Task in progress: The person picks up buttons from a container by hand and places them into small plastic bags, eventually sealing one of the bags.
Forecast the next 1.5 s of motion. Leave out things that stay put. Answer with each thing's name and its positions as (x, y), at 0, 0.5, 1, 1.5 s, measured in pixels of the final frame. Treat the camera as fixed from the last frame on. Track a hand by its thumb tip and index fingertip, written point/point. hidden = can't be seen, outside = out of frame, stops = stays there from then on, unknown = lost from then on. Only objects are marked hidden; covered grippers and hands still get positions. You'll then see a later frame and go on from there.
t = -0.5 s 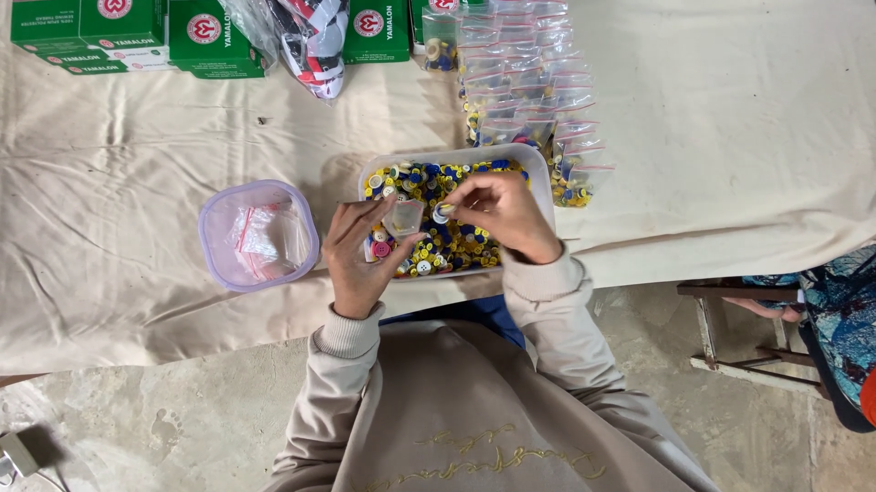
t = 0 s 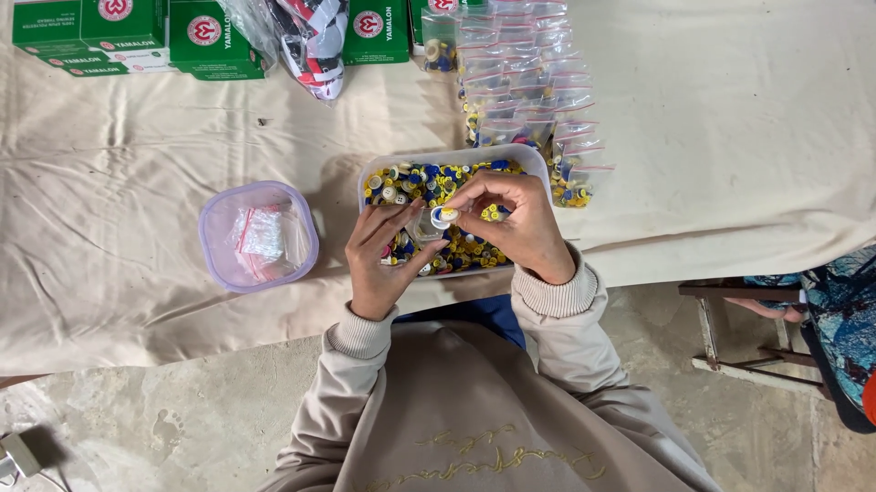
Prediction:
pinch of white, blue and yellow buttons: (442, 216) (445, 216) (424, 231) (407, 230)
left hand: (444, 237)/(422, 203) (442, 237)/(417, 201) (441, 237)/(416, 200) (427, 233)/(400, 197)
right hand: (447, 215)/(448, 205) (444, 216)/(444, 209) (439, 223)/(433, 196) (473, 229)/(464, 214)

